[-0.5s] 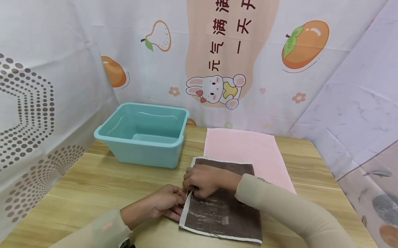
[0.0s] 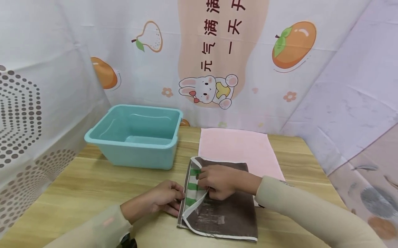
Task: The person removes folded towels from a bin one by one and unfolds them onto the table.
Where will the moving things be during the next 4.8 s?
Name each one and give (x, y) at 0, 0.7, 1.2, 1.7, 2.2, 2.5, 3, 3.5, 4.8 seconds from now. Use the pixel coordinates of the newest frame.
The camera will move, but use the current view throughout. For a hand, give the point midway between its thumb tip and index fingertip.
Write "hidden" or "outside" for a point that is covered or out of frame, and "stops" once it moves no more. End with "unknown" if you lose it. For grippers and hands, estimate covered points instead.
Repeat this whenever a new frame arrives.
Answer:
striped panda towel with brown back: (218, 201) (226, 197) (241, 198) (253, 199) stops
left hand: (183, 198) (186, 192) (186, 192) (185, 193) (185, 192) (184, 193) (186, 183) (193, 170) (193, 162)
right hand: (208, 192) (263, 196) (295, 200) (319, 203) (317, 205) (321, 207) (310, 190) (294, 169) (299, 171)

